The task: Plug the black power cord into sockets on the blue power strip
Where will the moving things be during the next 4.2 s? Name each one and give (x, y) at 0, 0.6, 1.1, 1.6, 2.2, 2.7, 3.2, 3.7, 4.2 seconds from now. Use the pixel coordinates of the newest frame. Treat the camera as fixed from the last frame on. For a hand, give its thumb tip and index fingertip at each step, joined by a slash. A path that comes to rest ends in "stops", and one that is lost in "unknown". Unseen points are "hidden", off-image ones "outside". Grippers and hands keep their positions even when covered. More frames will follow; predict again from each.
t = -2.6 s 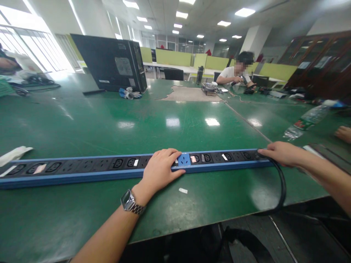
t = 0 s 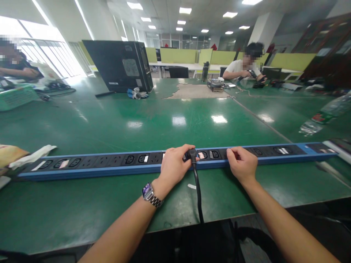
black power cord with plug: (199, 191) (187, 182) (256, 186) (248, 186) (306, 182) (304, 184) (298, 181) (269, 186) (269, 185)
left hand: (197, 157)/(195, 148) (197, 136)/(189, 122) (204, 155)/(198, 143) (194, 157)/(189, 149) (194, 157)/(191, 148) (190, 191)/(193, 182) (191, 186)/(189, 189) (185, 184)/(182, 188) (189, 186)/(190, 191)
right hand: (229, 150)/(229, 155) (241, 137)/(237, 144) (230, 146)/(230, 148) (223, 148)/(225, 152) (269, 138)/(276, 138) (265, 149)/(270, 149) (264, 134)/(268, 132) (246, 143)/(246, 143) (246, 143)/(245, 143)

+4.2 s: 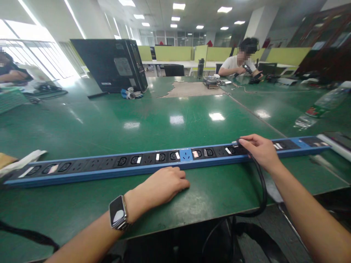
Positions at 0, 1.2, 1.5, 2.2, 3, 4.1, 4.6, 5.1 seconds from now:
black power cord with plug: (263, 181) (262, 183) (262, 183) (262, 183) (262, 181) (149, 198) (145, 198) (147, 188)
left hand: (182, 187)/(184, 192) (207, 150)/(207, 152) (206, 151)/(206, 152) (209, 159)/(209, 152) (191, 166)/(185, 178) (122, 153)/(127, 151) (141, 164)/(147, 149) (165, 146)/(161, 135)
right hand: (240, 140)/(240, 141) (239, 141)/(239, 141) (238, 141)/(239, 141) (238, 141)/(239, 141) (239, 138)/(240, 140) (143, 154)/(149, 151) (145, 142)/(152, 146) (227, 150)/(231, 142)

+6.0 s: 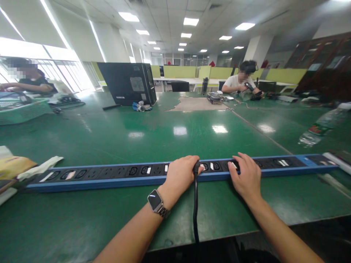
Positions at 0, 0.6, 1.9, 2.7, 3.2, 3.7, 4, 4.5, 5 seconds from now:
black power cord with plug: (196, 202) (186, 197) (198, 182) (260, 194) (252, 199) (314, 199) (307, 197) (216, 200) (147, 209)
left hand: (201, 166)/(198, 161) (198, 165)/(195, 163) (191, 176)/(189, 154) (198, 183)/(190, 159) (196, 181)/(189, 158) (197, 181)/(190, 159) (197, 181)/(189, 159) (193, 183)/(183, 153) (157, 172)/(157, 163)
right hand: (231, 163)/(233, 157) (230, 164)/(232, 159) (192, 167)/(196, 166) (228, 160)/(228, 161) (227, 160)/(229, 161) (274, 160)/(276, 159) (271, 159)/(276, 159) (187, 162)/(192, 161) (219, 159)/(221, 155)

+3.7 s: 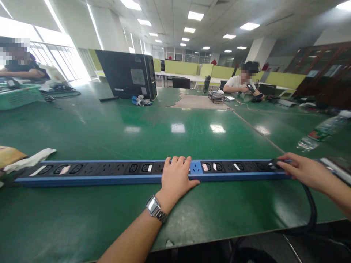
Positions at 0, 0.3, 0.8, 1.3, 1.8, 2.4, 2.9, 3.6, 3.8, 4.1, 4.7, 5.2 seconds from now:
black power cord with plug: (312, 202) (305, 200) (220, 203) (148, 210) (144, 205) (144, 206) (181, 202) (186, 202) (190, 202) (199, 202) (272, 186) (250, 198)
left hand: (198, 181)/(191, 158) (198, 182)/(191, 158) (195, 184)/(186, 152) (159, 171)/(158, 162) (157, 169)/(155, 157) (155, 166)/(151, 157) (191, 166)/(190, 157) (191, 165)/(190, 158) (194, 167)/(194, 159) (193, 168)/(193, 160) (199, 177)/(187, 160) (199, 176)/(188, 160)
right hand: (274, 163)/(276, 162) (272, 162)/(276, 162) (190, 162)/(195, 161) (222, 160)/(223, 156) (219, 160)/(220, 157) (225, 158)/(223, 157) (233, 155)/(230, 157) (232, 155)/(230, 158) (233, 155)/(230, 158) (234, 155)/(231, 157) (240, 134)/(238, 120) (225, 159)/(222, 155)

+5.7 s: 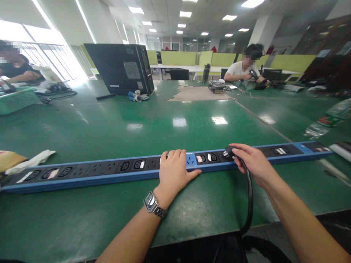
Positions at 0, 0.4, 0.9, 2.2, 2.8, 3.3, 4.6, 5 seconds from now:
black power cord with plug: (251, 191) (248, 193) (248, 194) (319, 188) (134, 201) (135, 207) (238, 197) (253, 192)
left hand: (200, 170)/(187, 154) (199, 171)/(187, 155) (200, 171)/(188, 154) (208, 169)/(196, 145) (149, 154)/(143, 141) (155, 167)/(154, 157) (218, 162)/(220, 152) (210, 166)/(203, 151)
right hand: (230, 150)/(227, 147) (229, 154)/(227, 150) (228, 154)/(226, 151) (273, 141)/(273, 133) (239, 155)/(239, 155) (243, 162)/(242, 162) (219, 163)/(220, 157) (228, 154)/(228, 151)

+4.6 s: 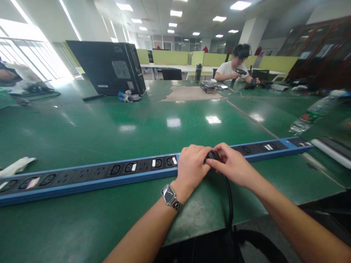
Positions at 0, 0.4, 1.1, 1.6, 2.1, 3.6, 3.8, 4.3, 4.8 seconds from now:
black power cord with plug: (229, 191) (243, 186) (246, 182) (300, 177) (292, 175) (137, 206) (138, 205) (181, 195) (188, 196)
left hand: (210, 159)/(212, 149) (203, 163)/(195, 149) (202, 166)/(204, 158) (201, 165)/(203, 159) (201, 165)/(203, 160) (145, 168)/(145, 159) (145, 170)/(145, 160) (184, 157)/(183, 149) (182, 162)/(185, 154)
right hand: (210, 159)/(212, 154) (220, 151)/(220, 148) (224, 139)/(224, 135) (262, 143)/(261, 138) (262, 135)/(263, 131) (226, 157)/(225, 157) stops

